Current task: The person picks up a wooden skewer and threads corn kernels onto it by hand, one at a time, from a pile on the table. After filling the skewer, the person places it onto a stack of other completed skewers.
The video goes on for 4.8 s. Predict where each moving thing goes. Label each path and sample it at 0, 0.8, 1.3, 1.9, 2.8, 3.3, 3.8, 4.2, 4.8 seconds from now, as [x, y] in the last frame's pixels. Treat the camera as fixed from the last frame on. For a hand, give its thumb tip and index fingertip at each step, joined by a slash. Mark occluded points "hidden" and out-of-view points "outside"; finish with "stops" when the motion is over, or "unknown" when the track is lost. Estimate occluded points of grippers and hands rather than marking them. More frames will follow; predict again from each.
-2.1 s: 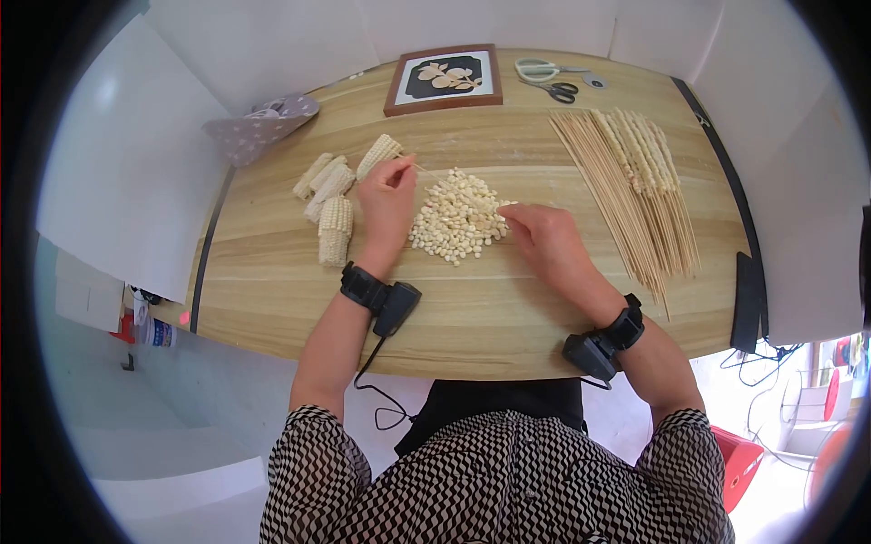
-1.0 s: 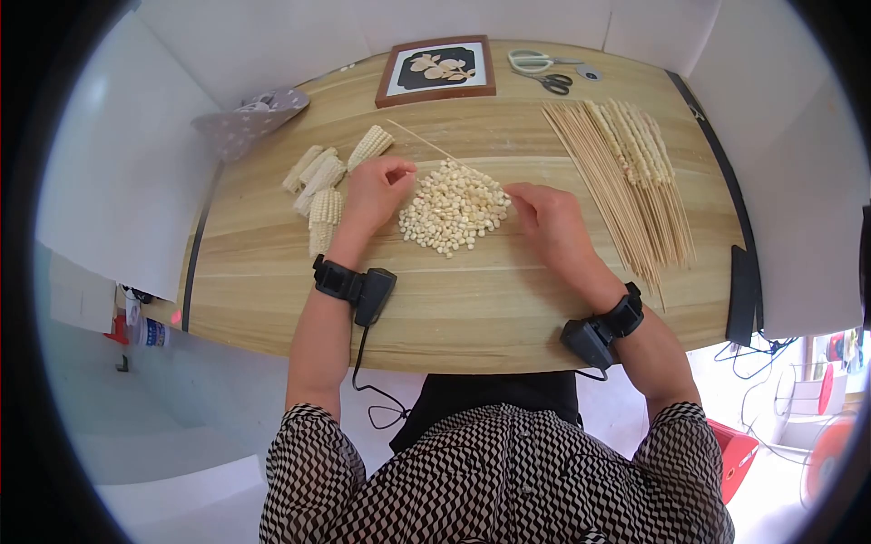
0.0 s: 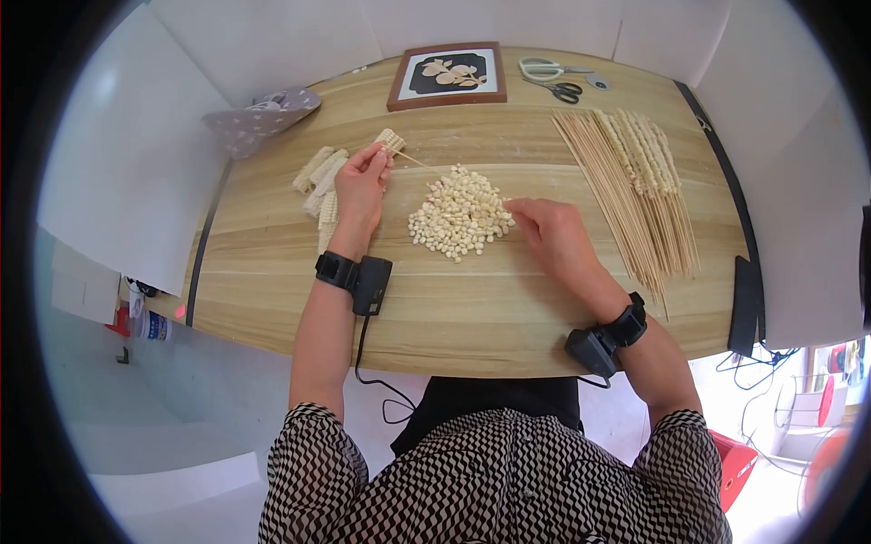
pale corn kernel: [385, 147] [378, 147] [430, 159] [453, 165] hidden hidden hidden hidden hidden
pale corn kernel: hidden hidden hidden hidden [435, 187] [415, 158] [386, 151] [378, 148] [377, 150]
left hand: [384, 155]/[387, 146] [378, 151]/[376, 146] [424, 164]/[425, 157] [449, 175]/[450, 164] [432, 193]/[428, 187] [413, 164]/[414, 158] [386, 155]/[385, 147] [380, 153]/[379, 143] [378, 155]/[376, 146]

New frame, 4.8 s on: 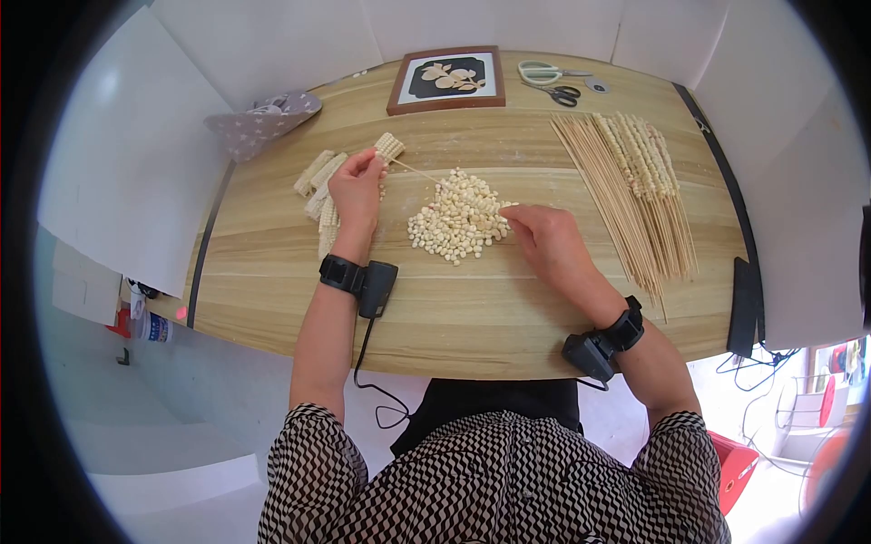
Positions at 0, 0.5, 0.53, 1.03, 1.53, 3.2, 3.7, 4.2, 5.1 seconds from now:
wooden skewer with corn kernels: [441, 182] [443, 183] [443, 183] [450, 171] [455, 167] hidden [454, 169] [449, 173] [441, 182]
pale corn kernel: [377, 154] [383, 155] [385, 156] [460, 175] hidden hidden hidden hidden hidden
pale corn kernel: hidden hidden hidden hidden hidden hidden hidden [422, 167] [381, 151]
left hand: [378, 159]/[376, 150] [382, 160]/[380, 151] [384, 161]/[382, 152] [453, 184]/[457, 173] [439, 175]/[444, 163] [382, 185]/[384, 178] [430, 183]/[434, 175] [424, 174]/[422, 170] [379, 152]/[378, 148]

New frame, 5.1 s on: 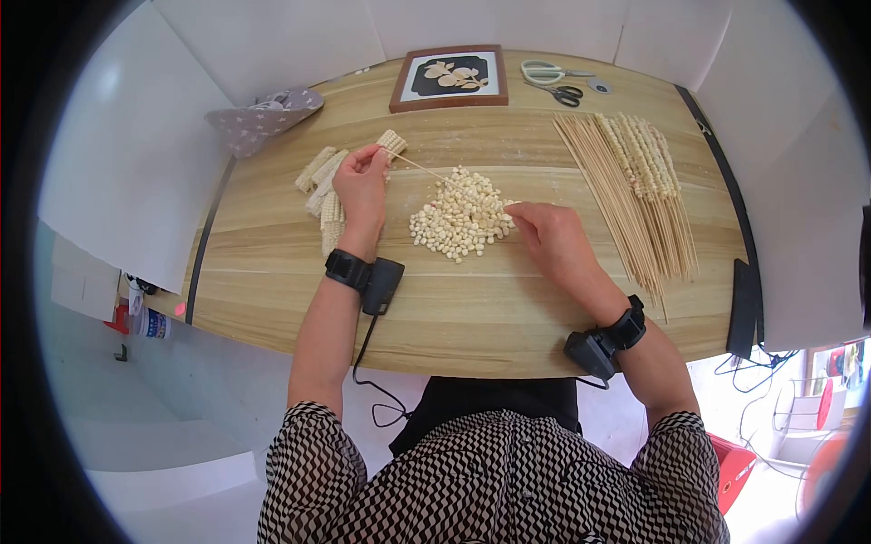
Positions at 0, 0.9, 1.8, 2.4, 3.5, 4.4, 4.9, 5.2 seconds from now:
wooden skewer with corn kernels: [445, 180] [461, 165] [461, 165] [460, 166] [447, 179] [447, 180] [448, 180] [448, 170]
pale corn kernel: [384, 148] [470, 174] hidden hidden hidden hidden hidden hidden
pale corn kernel: hidden hidden hidden hidden [381, 146] [381, 147] [386, 152] [409, 152]
left hand: [382, 149]/[381, 145] [463, 180]/[468, 173] [414, 169]/[414, 166] [391, 163]/[389, 158] [379, 148]/[384, 142] [379, 150]/[383, 144] [385, 154]/[395, 152] [402, 152]/[411, 149]

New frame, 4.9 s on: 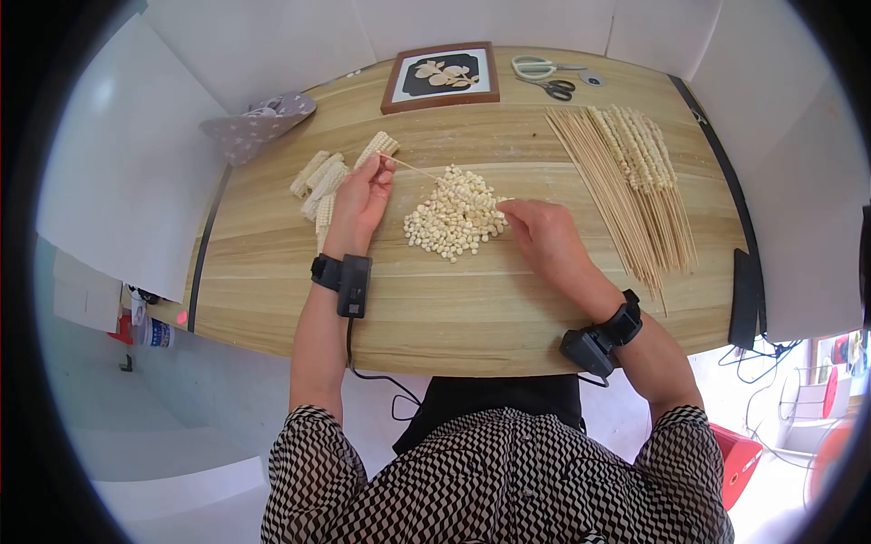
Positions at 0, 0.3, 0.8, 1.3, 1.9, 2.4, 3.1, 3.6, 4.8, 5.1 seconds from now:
wooden skewer with corn kernels: [438, 180] [438, 170] [435, 178] [442, 171] [444, 168] [451, 159] [441, 170] hidden [440, 178] [443, 166]
pale corn kernel: [377, 154] [399, 153] [371, 147] [420, 158] [445, 170] hidden hidden hidden hidden hidden
pale corn kernel: hidden hidden hidden hidden hidden [443, 171] [385, 145] [375, 146] [383, 145] [431, 155]
left hand: [377, 156]/[386, 153] [392, 153]/[402, 150] [366, 148]/[376, 147] [411, 156]/[421, 159] [437, 171]/[447, 174] [434, 184]/[438, 175] [383, 152]/[386, 141] [376, 150]/[378, 142] [384, 153]/[383, 144] [424, 164]/[427, 152]
right hand: [510, 218]/[502, 208] [507, 215]/[501, 203] [510, 217]/[500, 207] [511, 215]/[503, 203] [513, 211]/[504, 200] [518, 203]/[512, 193] [513, 209]/[505, 201] unknown

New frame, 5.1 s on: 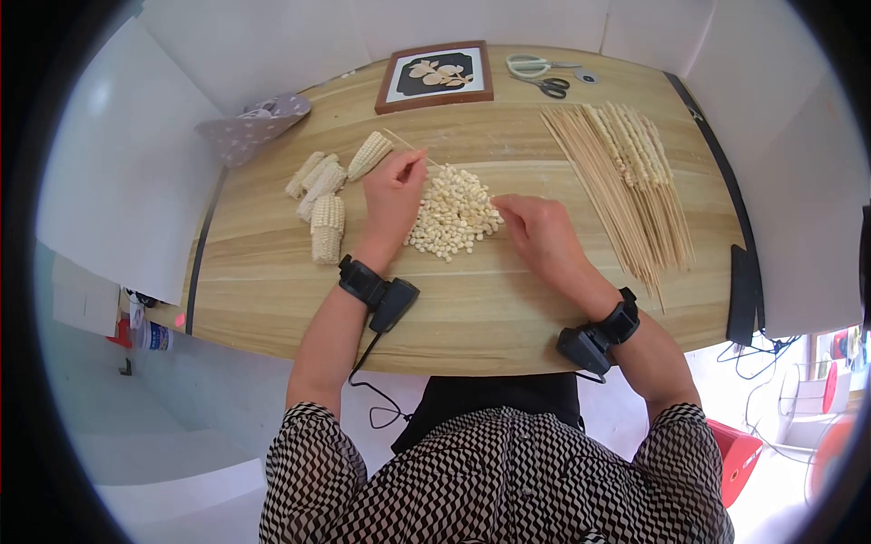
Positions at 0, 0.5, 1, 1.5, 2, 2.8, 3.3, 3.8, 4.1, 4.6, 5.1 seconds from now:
pale corn kernel: [425, 155] [447, 164] hidden hidden hidden hidden hidden hidden hidden hidden hidden
pale corn kernel: hidden hidden hidden [435, 174] [424, 167] [371, 151] [370, 149] [398, 153] [441, 168] hidden hidden
left hand: [419, 164]/[421, 152] [441, 174]/[445, 162] [431, 184]/[434, 175] [432, 182]/[429, 177] [423, 170]/[423, 167] [371, 155]/[368, 148] [372, 156]/[369, 149] [395, 161]/[393, 152] [434, 172]/[436, 161] [420, 169]/[418, 159] [432, 177]/[429, 173]

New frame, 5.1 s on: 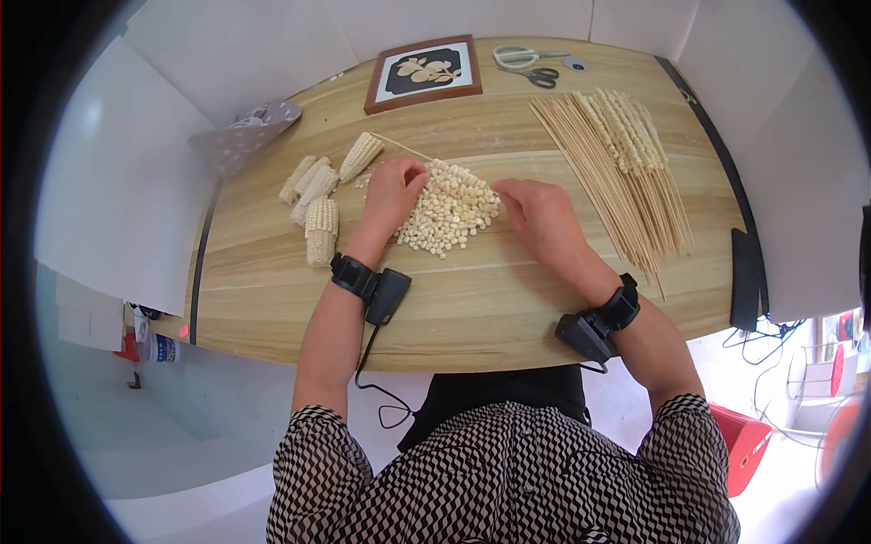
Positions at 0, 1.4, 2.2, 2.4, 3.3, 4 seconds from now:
pale corn kernel: [427, 170] [361, 147] [430, 159] [427, 157] hidden hidden
pale corn kernel: hidden hidden hidden hidden [410, 177] [359, 151]
left hand: [423, 175]/[419, 170] [358, 151]/[358, 147] [423, 164]/[426, 157] [420, 161]/[424, 153] [409, 185]/[409, 181] [360, 155]/[359, 148]

